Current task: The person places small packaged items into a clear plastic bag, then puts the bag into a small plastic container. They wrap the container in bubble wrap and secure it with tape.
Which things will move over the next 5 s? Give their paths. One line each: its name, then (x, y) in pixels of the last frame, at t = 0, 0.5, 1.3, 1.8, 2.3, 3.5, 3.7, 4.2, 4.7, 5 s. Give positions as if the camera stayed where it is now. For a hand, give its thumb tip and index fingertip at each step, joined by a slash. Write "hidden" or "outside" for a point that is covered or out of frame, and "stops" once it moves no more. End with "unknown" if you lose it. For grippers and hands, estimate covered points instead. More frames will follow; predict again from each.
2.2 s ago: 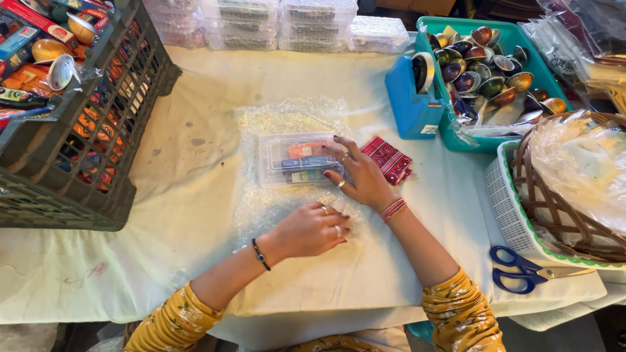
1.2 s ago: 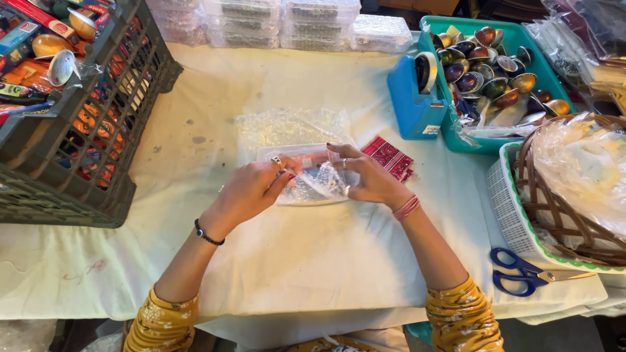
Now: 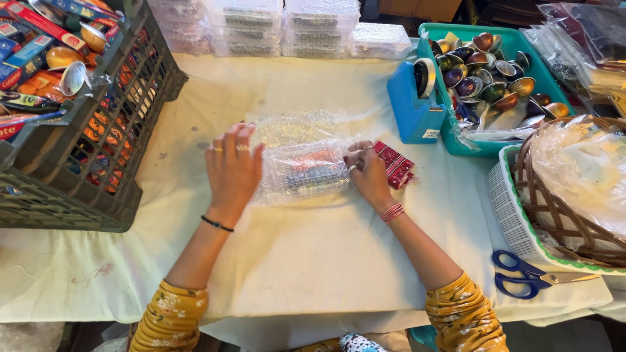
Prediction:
clear plastic container with packets: (306, 171) (307, 167) (301, 185) (304, 180) (299, 177) (304, 184) (302, 184) (306, 182) (312, 175) (309, 168)
bubble wrap sheet: (303, 162) (299, 159) (298, 172) (298, 171) (295, 165) (298, 182) (297, 182) (299, 178) (302, 174) (301, 168)
left hand: (260, 146)/(250, 127) (320, 177)/(308, 143) (307, 181)/(307, 159) (332, 208)/(315, 160) (330, 207)/(314, 165) (250, 166)/(254, 167) (237, 166)/(242, 166) (316, 205)/(313, 168) (312, 197)/(309, 177) (308, 194)/(323, 177)
right hand: (349, 158)/(353, 152) (348, 161)/(359, 138) (315, 188)/(312, 160) (329, 138)/(323, 135) (315, 125)/(308, 121) (321, 181)/(314, 175) (321, 184)/(312, 177) (320, 203)/(314, 178) (320, 199)/(320, 174) (383, 125)/(390, 117)

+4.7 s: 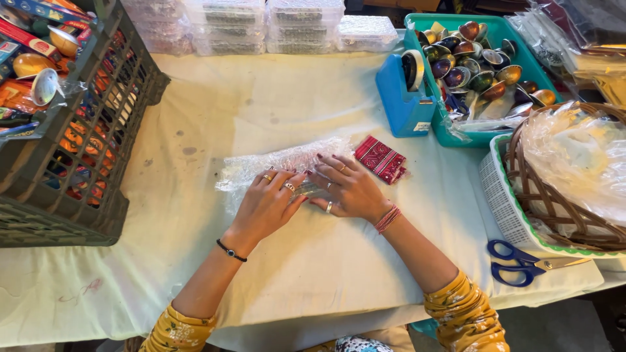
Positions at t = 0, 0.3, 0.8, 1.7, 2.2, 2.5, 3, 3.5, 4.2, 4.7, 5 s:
clear plastic container with packets: (303, 176) (301, 168) (298, 168) (299, 168) (298, 169) (297, 169) (298, 170) (294, 171) (290, 173) (292, 170) (296, 175)
strip of clear tape: hidden hidden hidden (429, 80) (429, 101) (428, 102) (380, 140) (316, 172) (308, 179) hidden hidden
left hand: (304, 197)/(300, 177) (300, 195)/(314, 177) (300, 194)/(313, 175) (301, 195)/(313, 178) (301, 196)/(312, 177) (302, 196)/(312, 177) (298, 197)/(311, 177) (305, 201)/(300, 168) (306, 200)/(304, 165) (308, 199)/(289, 152) (281, 174)/(259, 155)
right hand: (312, 199)/(312, 174) (375, 122)/(381, 114) (429, 93)/(430, 97) (435, 83)/(434, 84) (438, 104)/(448, 99) (431, 107)/(443, 101) (384, 135)/(395, 127) (321, 175)/(327, 166) (314, 179)/(319, 175) (326, 198)/(336, 194) (330, 191)/(345, 201)

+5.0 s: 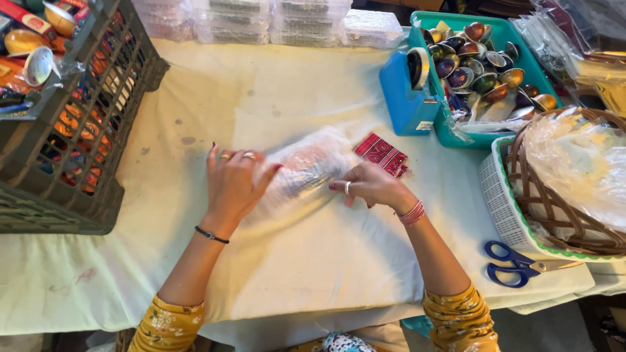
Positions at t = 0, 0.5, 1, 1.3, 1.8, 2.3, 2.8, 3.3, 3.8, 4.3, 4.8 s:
clear plastic container with packets: (298, 173) (302, 169) (301, 154) (305, 165) (294, 163) (296, 158) (304, 163) (303, 165) stops
bubble wrap sheet: (296, 174) (301, 172) (301, 152) (305, 165) (294, 163) (296, 158) (304, 163) (303, 167) stops
left hand: (283, 172)/(261, 152) (276, 162)/(269, 151) (306, 139)/(300, 116) (310, 135)/(301, 125) (296, 123)/(299, 111) (293, 125)/(276, 92) (298, 138)/(308, 130) (309, 128)/(309, 121) (300, 124)/(305, 121) (315, 129)/(316, 101) (287, 119)/(298, 118)
right hand: (332, 190)/(346, 201) (330, 166)/(334, 139) (327, 170)/(342, 121) (326, 136)/(332, 123) (324, 128)/(317, 127) (318, 125)/(323, 120) (330, 123)/(332, 118) (323, 127)/(329, 118) (317, 134)/(322, 120) (326, 126)/(329, 118) (314, 154)/(312, 133)

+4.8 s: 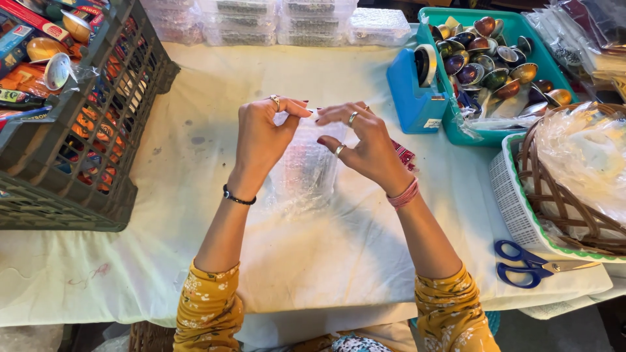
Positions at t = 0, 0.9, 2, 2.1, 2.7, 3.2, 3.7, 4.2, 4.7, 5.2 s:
strip of clear tape: hidden hidden hidden hidden (431, 80) (432, 86) (431, 95) (432, 98) (436, 104) (432, 95)
left hand: (292, 113)/(303, 111) (319, 138)/(323, 101) (326, 146)/(335, 125) (328, 146)/(337, 125) (329, 147)/(338, 125) (329, 144)/(333, 122) (327, 141)/(330, 121) (328, 140)/(328, 121) (328, 140)/(329, 121) (324, 138)/(323, 116)
right hand: (319, 146)/(316, 126) (341, 122)/(336, 114) (459, 90)/(457, 84) (453, 86)/(453, 81) (436, 86)/(434, 84) (439, 96)/(437, 95) (440, 100)/(457, 90) (435, 108)/(447, 98) (436, 109)/(452, 101) (453, 94)/(458, 79)

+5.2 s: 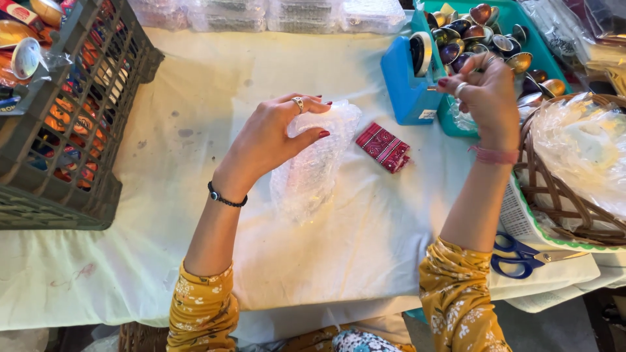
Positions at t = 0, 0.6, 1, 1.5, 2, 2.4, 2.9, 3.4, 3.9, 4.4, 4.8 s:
clear plastic container with packets: (310, 154) (313, 156) (311, 159) (311, 164) (305, 154) (269, 78) (314, 137) (310, 152) (307, 140) stops
bubble wrap sheet: (309, 158) (312, 160) (310, 163) (310, 169) (305, 157) (277, 78) (316, 129) (309, 142) (307, 133) stops
strip of clear tape: (433, 88) (341, 111) (335, 110) (341, 119) hidden hidden hidden hidden hidden hidden hidden
left hand: (323, 134)/(322, 111) (333, 137)/(328, 108) (334, 137)/(320, 112) (338, 149)/(341, 114) (304, 135)/(293, 99) (241, 84)/(207, 67) (273, 160)/(283, 132) (291, 107)/(297, 108) (273, 86)/(295, 93) (272, 101)/(272, 95) (250, 88)/(263, 82)
right hand: (456, 87)/(461, 71) (348, 110)/(357, 99) (342, 111)/(355, 102) (342, 121)/(355, 110) (336, 129)/(349, 118) (322, 140)/(318, 138) (337, 106)/(323, 105) (322, 119)/(320, 92) (316, 117)/(323, 97) (326, 108)/(335, 94) (327, 116)/(331, 98)

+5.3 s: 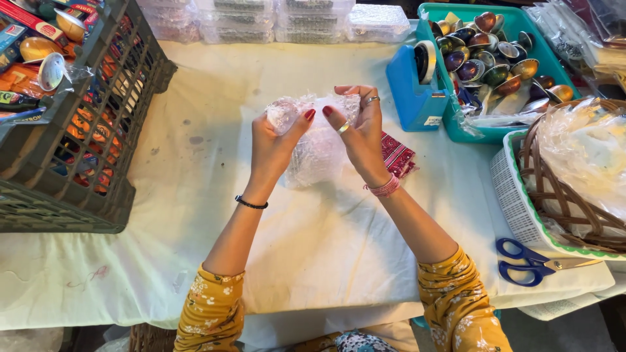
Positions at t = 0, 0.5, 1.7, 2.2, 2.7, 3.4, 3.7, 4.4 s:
left hand: (311, 115)/(309, 116) (303, 114)/(304, 112) (299, 110)/(289, 127) (313, 122)/(294, 105) (310, 122)/(297, 110) (311, 125)/(297, 110) (309, 132)/(300, 108) (299, 126)/(305, 118)
right hand: (325, 114)/(343, 94) (339, 111)/(331, 106) (330, 115)/(332, 112) (328, 117)/(329, 113) (319, 126)/(327, 120) (324, 125)/(326, 121) (318, 128)/(324, 124) (320, 128)/(318, 121)

